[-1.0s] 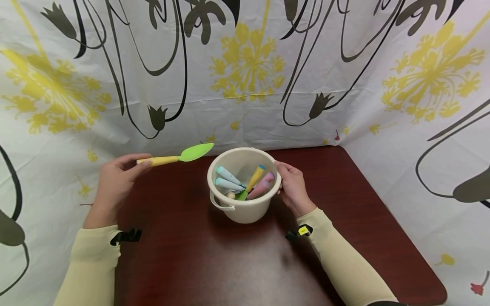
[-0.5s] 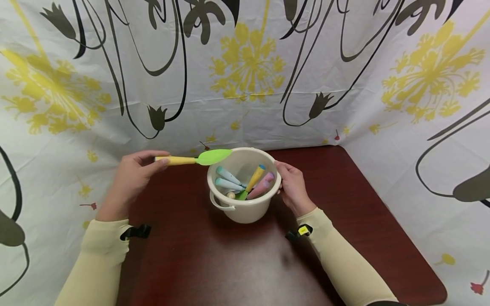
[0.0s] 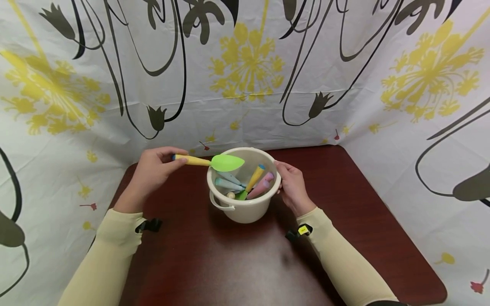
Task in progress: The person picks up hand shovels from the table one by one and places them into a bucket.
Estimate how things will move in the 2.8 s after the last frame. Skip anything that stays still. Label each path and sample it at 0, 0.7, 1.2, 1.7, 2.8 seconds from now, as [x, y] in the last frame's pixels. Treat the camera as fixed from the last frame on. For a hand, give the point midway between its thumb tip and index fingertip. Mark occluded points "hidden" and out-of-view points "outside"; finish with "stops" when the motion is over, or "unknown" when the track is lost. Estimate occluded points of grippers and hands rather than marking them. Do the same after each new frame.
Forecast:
green hand shovel with yellow handle: [211, 163] [223, 165] [230, 167] [236, 172] [241, 179]
left hand: [192, 157] [210, 157] [220, 160] [229, 163] [240, 169]

